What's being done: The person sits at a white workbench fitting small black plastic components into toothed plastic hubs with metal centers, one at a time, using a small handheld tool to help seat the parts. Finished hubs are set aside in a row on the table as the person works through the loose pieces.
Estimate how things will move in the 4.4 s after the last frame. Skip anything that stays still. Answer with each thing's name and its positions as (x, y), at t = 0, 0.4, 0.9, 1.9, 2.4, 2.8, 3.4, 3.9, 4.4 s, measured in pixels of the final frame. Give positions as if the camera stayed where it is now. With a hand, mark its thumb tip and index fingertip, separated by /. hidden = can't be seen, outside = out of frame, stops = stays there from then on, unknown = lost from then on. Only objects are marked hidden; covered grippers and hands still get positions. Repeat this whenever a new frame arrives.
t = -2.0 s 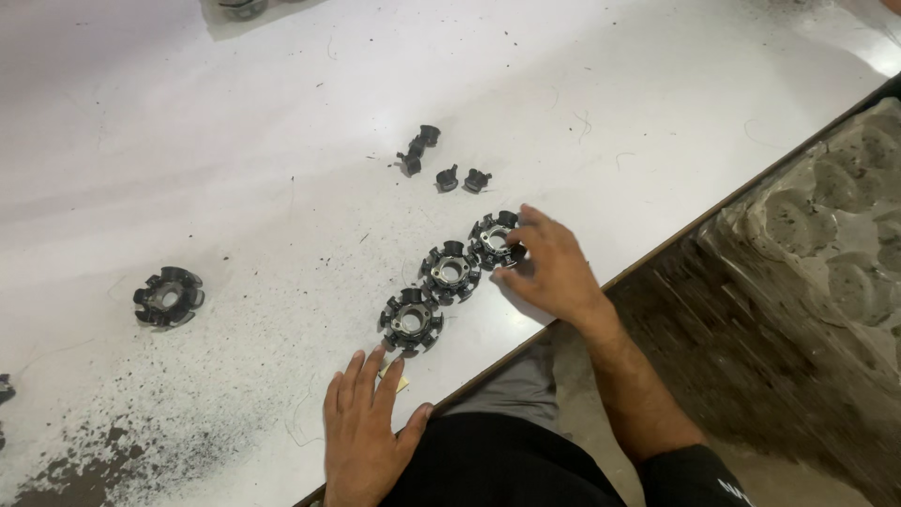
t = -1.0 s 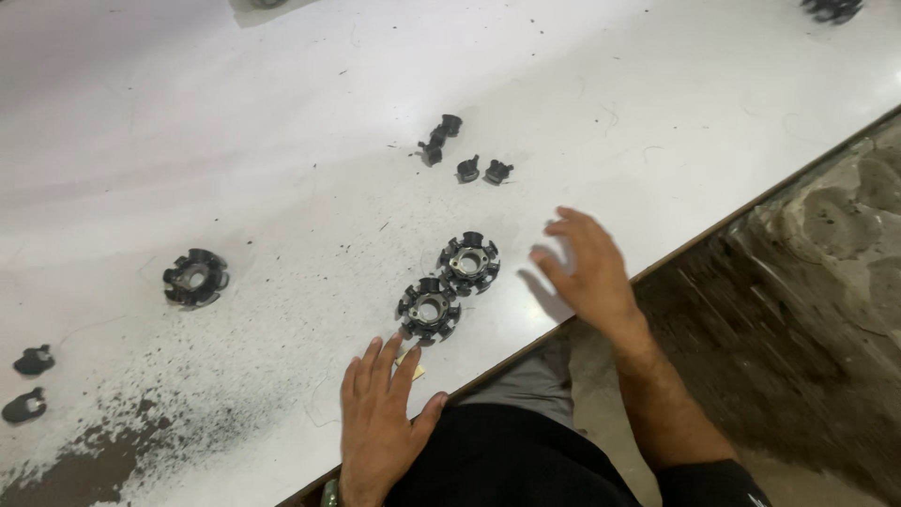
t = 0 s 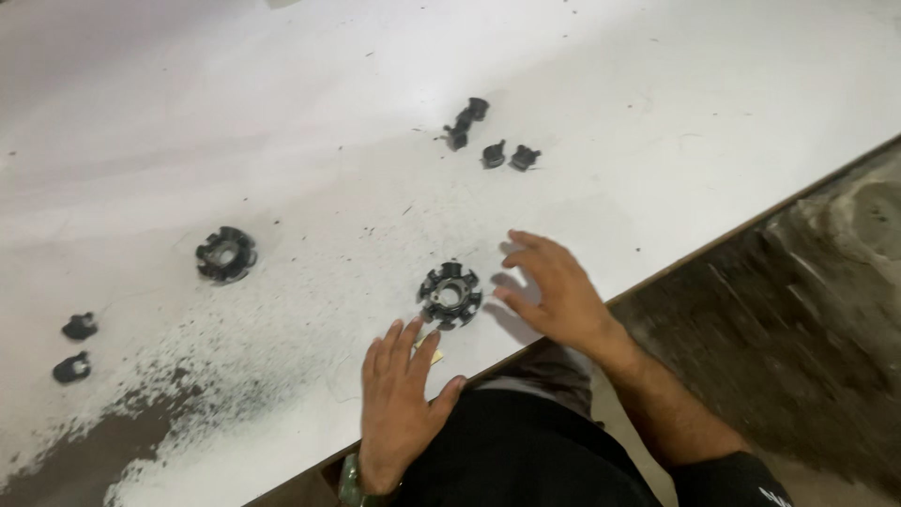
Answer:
black toothed hub with metal center: (449, 296) (443, 294) (765, 112) hidden hidden hidden hidden hidden hidden
black toothed hub with metal center: (225, 255) (225, 255) (225, 255) (225, 255) (225, 255) (253, 241) (406, 341) (419, 335) (416, 333)
small blade with taped handle: (435, 353) (435, 353) (435, 353) (484, 298) (505, 276) (491, 276) (472, 303) (444, 332) (439, 332)
left hand: (458, 379)/(430, 336) (459, 375)/(430, 334) (456, 377)/(431, 333) (388, 347)/(373, 325) (370, 339)/(343, 304) (290, 231)/(220, 196) (438, 360)/(393, 318) (420, 341)/(408, 333) (424, 346)/(412, 336)
right hand: (495, 296)/(505, 263) (445, 339)/(451, 294) (655, 192)/(725, 162) (446, 356)/(417, 340) (502, 286)/(504, 267) (503, 282)/(506, 270) (476, 308)/(480, 296) (448, 337)/(439, 325) (441, 335)/(433, 323)

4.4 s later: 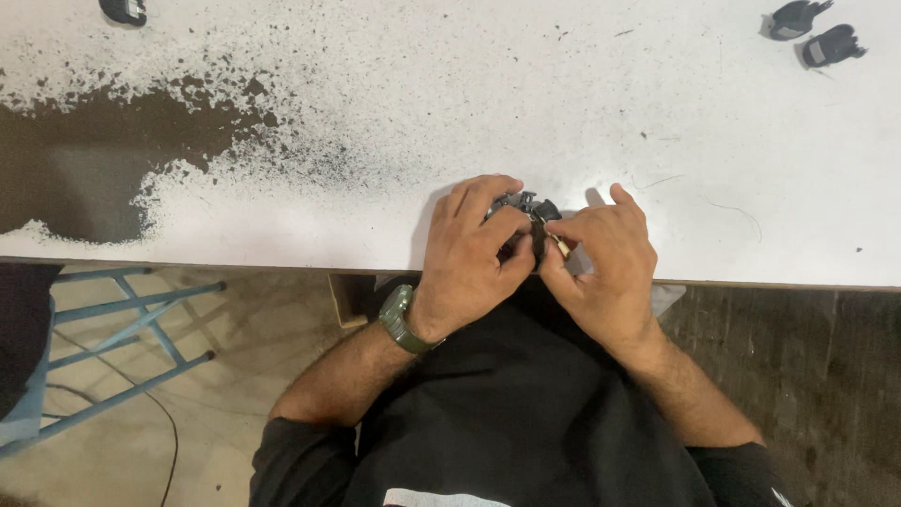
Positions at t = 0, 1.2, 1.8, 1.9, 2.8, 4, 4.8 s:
black toothed hub with metal center: hidden (260, 108) (260, 108) (260, 108) (260, 108) (260, 108) (528, 235)
small blade with taped handle: (558, 242) (566, 227) (570, 228) (571, 227) (557, 237) (756, 181) (622, 227)
left hand: (526, 244)/(522, 226) (520, 216)/(522, 198) (516, 214)/(514, 200) (515, 223)/(511, 210) (516, 225)/(514, 213) (248, 125)/(151, 81) (498, 271)/(535, 172)
right hand: (550, 242)/(556, 227) (560, 226)/(570, 215) (560, 225)/(570, 214) (559, 225)/(570, 214) (551, 238)/(558, 228) (749, 191)/(771, 185) (625, 233)/(639, 221)

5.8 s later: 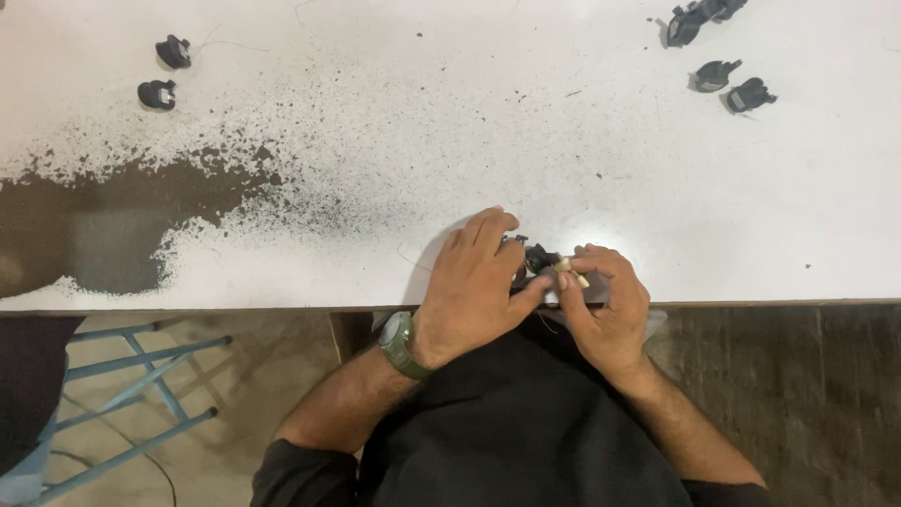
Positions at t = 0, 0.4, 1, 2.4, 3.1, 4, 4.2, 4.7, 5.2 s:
black toothed hub with metal center: (524, 268) (521, 270) (521, 271) (523, 276) (527, 281) (535, 273) (809, 193) hidden hidden
small blade with taped handle: (570, 270) (557, 275) (554, 287) (565, 276) (543, 276) (540, 264) (551, 261) (578, 253) (497, 226)
left hand: (540, 282)/(519, 260) (523, 279)/(514, 264) (524, 276)/(524, 263) (517, 265)/(516, 253) (514, 269)/(512, 257) (495, 278)/(492, 267) (393, 264)/(388, 258) (235, 279)/(219, 277) (231, 347)/(215, 329)
right hand: (564, 272)/(577, 261) (550, 279)/(558, 264) (545, 284)/(549, 273) (550, 267)/(560, 258) (537, 282)/(543, 275) (540, 281)/(546, 275) (843, 209)/(852, 209) (568, 250)/(564, 248) (496, 233)/(496, 223)

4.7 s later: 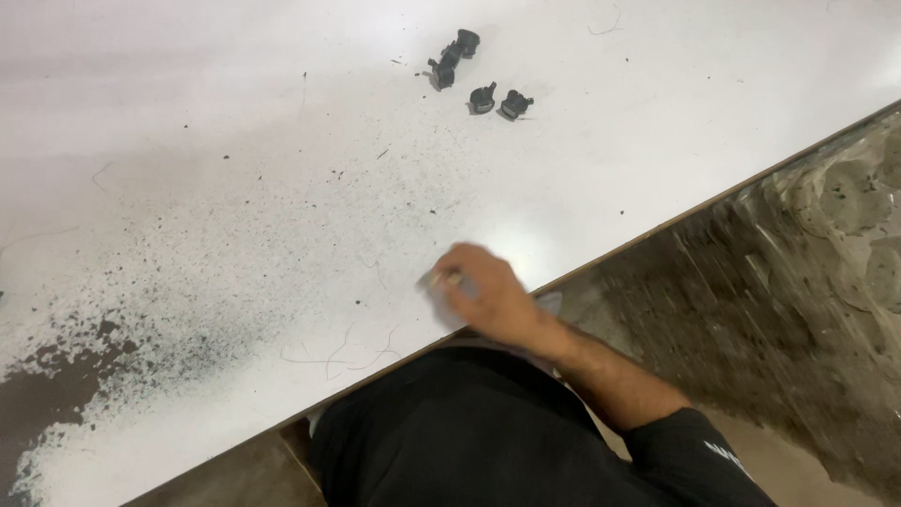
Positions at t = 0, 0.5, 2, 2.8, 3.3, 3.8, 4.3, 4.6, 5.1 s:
small blade with taped handle: (442, 280) (367, 289) (446, 262) (429, 287) (396, 293) (403, 293) (432, 297) (424, 331) (423, 335)
small black plastic bobbin: outside outside outside (376, 329) (390, 327) (394, 322) stops
small black plastic bobbin: outside outside (304, 322) (288, 302) stops
left hand: (134, 463)/(116, 469) outside (326, 333)/(293, 289) (378, 343)/(371, 318) (391, 344)/(381, 327) (397, 354)/(392, 342) (406, 353)/(379, 335) (392, 343)/(383, 334) (394, 343)/(390, 339)
right hand: (432, 283)/(429, 282) (369, 295)/(366, 287) (457, 265)/(457, 256) (448, 298)/(429, 298) (410, 346)/(390, 309) (414, 336)/(402, 307) (429, 329)/(423, 312) (425, 335)/(418, 328) (419, 335)/(415, 330)

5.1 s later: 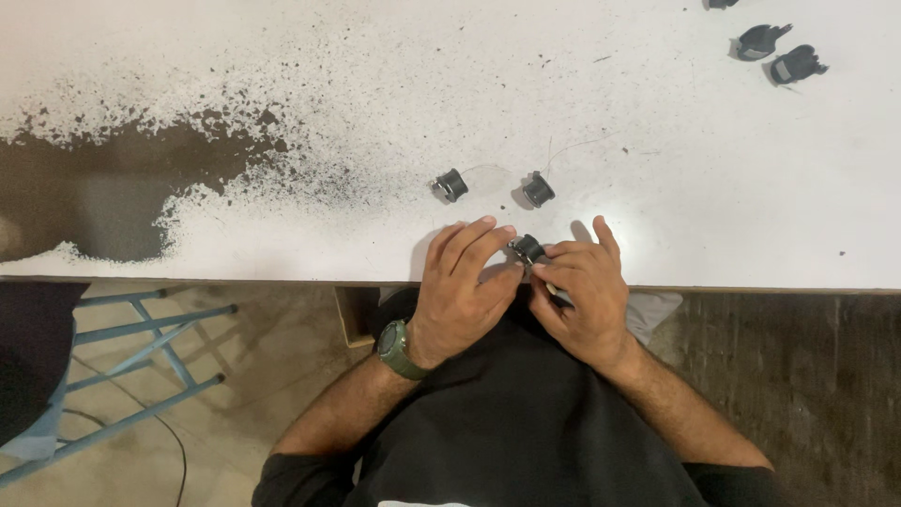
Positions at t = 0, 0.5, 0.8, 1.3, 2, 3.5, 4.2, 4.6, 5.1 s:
small blade with taped handle: (543, 279) (531, 278) (541, 255) (558, 215) (541, 233) (578, 280) (546, 221) (560, 224) (549, 283)
small black plastic bobbin: (536, 190) (536, 190) (536, 190) (536, 190) (536, 190) (536, 190) (520, 245) stops
small black plastic bobbin: (527, 249) (524, 249) (525, 248) (525, 244) (520, 254) (556, 240) (776, 72) stops
left hand: (513, 273)/(515, 267) (508, 265)/(506, 259) (505, 269)/(509, 258) (503, 258)/(502, 233) (494, 260)/(495, 254) (529, 262)/(517, 257) (510, 261)/(511, 245) (511, 261)/(511, 254) (507, 266)/(510, 259)
right hand: (536, 277)/(542, 271) (534, 281)/(539, 282) (535, 272)/(534, 276) (531, 268)/(545, 232) (523, 273)/(531, 245) (568, 256)/(570, 250) (526, 279)/(533, 234) (533, 272)/(549, 241) (536, 274)/(539, 266)

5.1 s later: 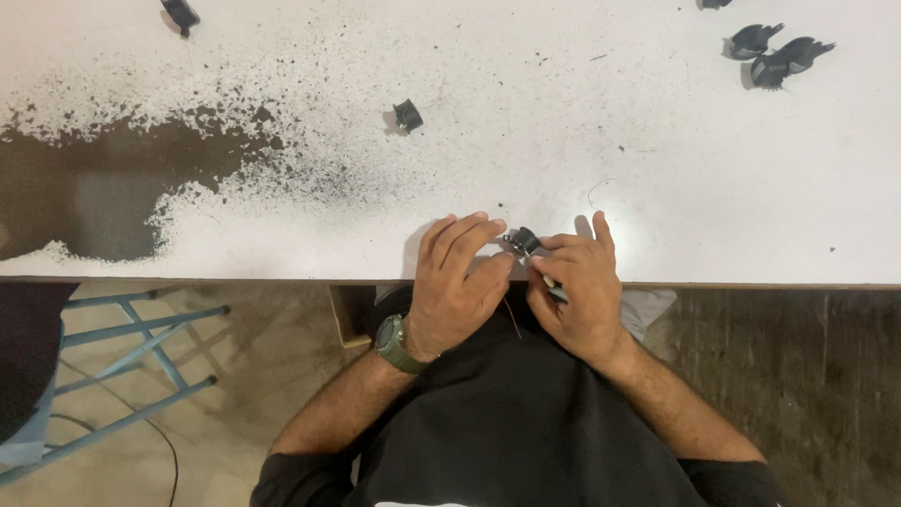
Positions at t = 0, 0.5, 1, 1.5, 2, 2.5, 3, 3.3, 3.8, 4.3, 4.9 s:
small blade with taped handle: (548, 280) (547, 283) (556, 254) (566, 223) (547, 222) (544, 226) (545, 230) (556, 255) (612, 227) (673, 196) (546, 215)
small black plastic bobbin: (522, 242) (523, 245) (521, 244) (524, 236) (522, 242) (524, 251) (522, 252) (526, 247) (525, 251) (668, 120) (752, 61)
small black plastic bobbin: (407, 115) (407, 115) (407, 115) (407, 115) (407, 115) (407, 115) (407, 115) (407, 115) (407, 115) (407, 115) (504, 230)
left hand: (505, 264)/(509, 257) (507, 258)/(507, 250) (506, 265)/(507, 256) (506, 264)/(492, 236) (493, 256)/(493, 245) (513, 261)/(510, 252) (494, 258)/(489, 252) (505, 263)/(493, 260) (508, 267)/(500, 264) (433, 147)/(381, 104) (523, 229)/(500, 231)
right hand: (535, 272)/(538, 263) (532, 273)/(536, 266) (533, 270)/(533, 269) (547, 251)/(548, 234) (523, 260)/(538, 232) (524, 267)/(532, 239) (524, 269)/(534, 241) (540, 273)/(540, 261) (537, 274)/(538, 263) (662, 206)/(681, 190) (525, 251)/(535, 224)

